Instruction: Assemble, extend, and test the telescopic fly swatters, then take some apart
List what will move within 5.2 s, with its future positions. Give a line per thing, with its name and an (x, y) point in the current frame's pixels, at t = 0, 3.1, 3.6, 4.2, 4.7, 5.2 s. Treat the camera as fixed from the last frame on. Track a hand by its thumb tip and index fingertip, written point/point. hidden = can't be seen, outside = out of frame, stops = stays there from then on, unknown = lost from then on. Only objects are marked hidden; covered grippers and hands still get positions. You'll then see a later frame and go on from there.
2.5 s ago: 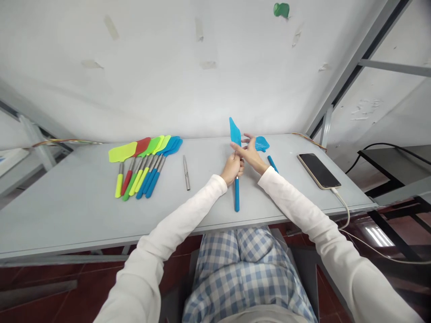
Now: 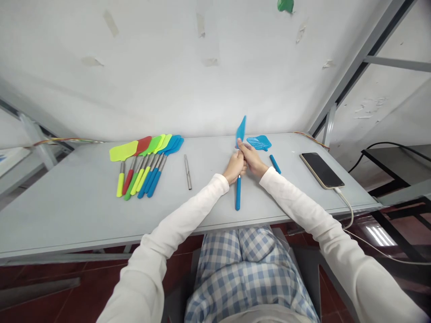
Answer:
blue fly swatter head: (241, 129) (248, 124) (243, 131) (241, 130) (249, 116) (242, 118)
blue handle grip: (238, 194) hidden hidden (233, 193) (238, 199) (231, 207)
right hand: (237, 141)/(237, 148) (242, 132)/(232, 139) (235, 141)/(247, 133) (240, 140)/(244, 144) (248, 130)/(251, 130) (246, 125)/(245, 136)

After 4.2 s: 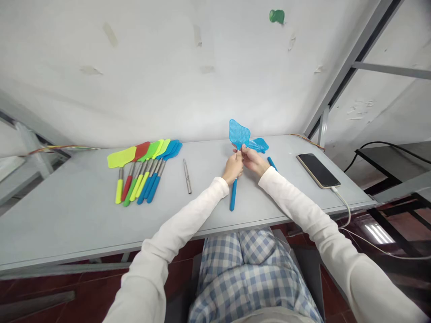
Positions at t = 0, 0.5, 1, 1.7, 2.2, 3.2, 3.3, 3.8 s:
blue fly swatter head: (239, 134) (246, 120) (239, 122) (270, 131) (272, 135) (274, 146) stops
telescopic metal rod: (236, 166) (243, 160) (236, 168) (224, 173) (222, 176) (246, 158) (247, 158) (248, 154)
blue handle grip: (233, 196) (238, 201) (232, 210) (228, 218) (231, 217) (227, 178) (227, 178) (237, 170)
left hand: (240, 150)/(242, 159) (247, 152)/(245, 164) (244, 134)/(241, 145) (221, 132)/(219, 147) (217, 143)/(216, 152) (235, 180)/(235, 177) (234, 179)/(234, 176) (244, 170)/(242, 168)
right hand: (238, 143)/(242, 147) (246, 133)/(249, 133) (243, 129)/(242, 139) (278, 129)/(276, 134) unknown

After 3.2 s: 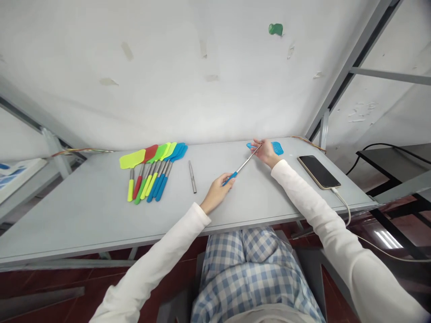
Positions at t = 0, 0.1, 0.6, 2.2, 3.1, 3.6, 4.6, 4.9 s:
telescopic metal rod: (248, 160) (248, 160) (249, 156) (225, 161) (206, 180) (194, 176) (195, 172) (195, 172)
blue handle grip: (230, 179) (230, 178) (239, 171) (224, 166) (275, 161) (272, 161) (273, 154) (270, 158)
left hand: (237, 180)/(237, 178) (236, 179)/(236, 176) (245, 170)/(244, 169) unknown
right hand: (262, 140)/(255, 139) (259, 144)/(256, 141) (254, 144)/(253, 146) (230, 156)/(231, 158) (269, 160)/(274, 157) (270, 164)/(271, 158) (269, 151)/(268, 151) (267, 154)/(265, 154)

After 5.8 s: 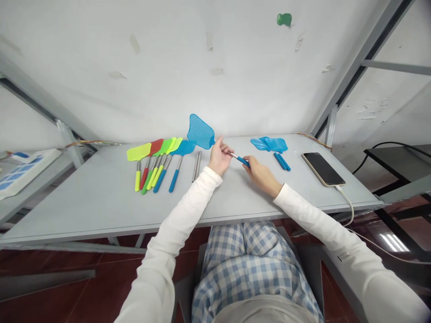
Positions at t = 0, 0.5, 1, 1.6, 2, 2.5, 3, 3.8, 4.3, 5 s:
blue fly swatter head: (201, 132) (201, 133) (203, 127) (193, 124) (198, 124) (186, 132) (197, 122) (201, 133) (191, 134) (221, 125)
telescopic metal rod: (227, 151) (225, 155) (228, 154) (224, 148) (225, 152) (219, 148) (226, 148) (226, 155) (227, 156) (223, 167)
blue handle grip: (244, 162) (244, 173) (244, 171) (241, 164) (242, 172) (238, 161) (245, 169) (245, 173) (253, 173) (270, 158)
left hand: (222, 133)/(219, 146) (224, 142)/(217, 150) (227, 139)/(220, 148) (220, 131)/(216, 143) (222, 134)/(215, 145) (214, 135)/(210, 146) (222, 130)/(215, 142) (223, 139)/(217, 148) (215, 136)/(209, 147) (227, 138)/(221, 144)
right hand: (244, 166)/(243, 161) (241, 166)/(241, 176) (236, 166)/(239, 173) (237, 167)/(238, 164) (240, 166)/(241, 175) (237, 165)/(236, 160) (243, 163)/(236, 170) (244, 175)/(248, 174) (254, 169)/(252, 180) (271, 163)/(273, 160)

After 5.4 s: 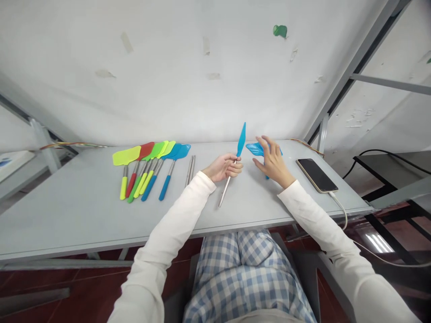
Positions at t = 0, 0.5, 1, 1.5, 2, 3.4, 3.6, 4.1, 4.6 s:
blue fly swatter head: (242, 140) (251, 145) (254, 142) (244, 141) (280, 119) (271, 148) (279, 151) stops
telescopic metal rod: (228, 183) (232, 184) (237, 184) (238, 190) (234, 212) (228, 181) (229, 182) (228, 180) (228, 177)
left hand: (239, 159)/(236, 160) (247, 158)/(245, 164) (248, 161)/(244, 168) (251, 146)/(244, 157) (242, 158)/(236, 171) (217, 153)/(216, 158) (217, 154)/(216, 159) (214, 152)/(214, 158) (210, 150)/(211, 155)
right hand: (255, 158)/(257, 140) (258, 145)/(251, 148) (263, 140)/(257, 142) (253, 142)/(241, 138) (279, 125)/(267, 122) (260, 151)/(257, 147) (273, 151)/(272, 148) (252, 160)/(251, 156) (247, 165)/(247, 166)

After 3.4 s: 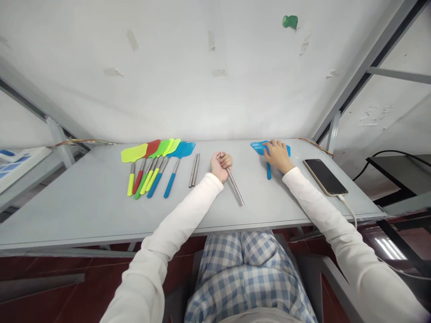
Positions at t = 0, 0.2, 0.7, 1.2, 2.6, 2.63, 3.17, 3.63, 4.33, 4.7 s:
telescopic metal rod: (232, 180) (233, 182) (232, 180) (232, 176) (248, 170) (248, 170) (250, 175) (201, 165) (194, 169) (194, 169)
blue telescopic fly swatter: (176, 166) (176, 166) (176, 166) (176, 166) (176, 166) (176, 166) (176, 166) (176, 166) (174, 165) (194, 153)
left hand: (222, 152)/(220, 158) (222, 153)/(220, 158) (219, 151)/(218, 157) (214, 149)/(216, 154) (238, 173)/(240, 170) (238, 173)/(240, 170) (247, 177)/(247, 174) (204, 177)/(208, 169) (181, 171)/(179, 169) (192, 163)/(193, 159)
right hand: (265, 151)/(263, 147) (279, 150)/(278, 148) (257, 160)/(256, 156) (252, 165)/(251, 165) (263, 144)/(260, 151) (263, 145)/(260, 152) (257, 147)/(256, 156) (262, 149)/(261, 155) (260, 150)/(259, 157) (258, 150)/(256, 158)

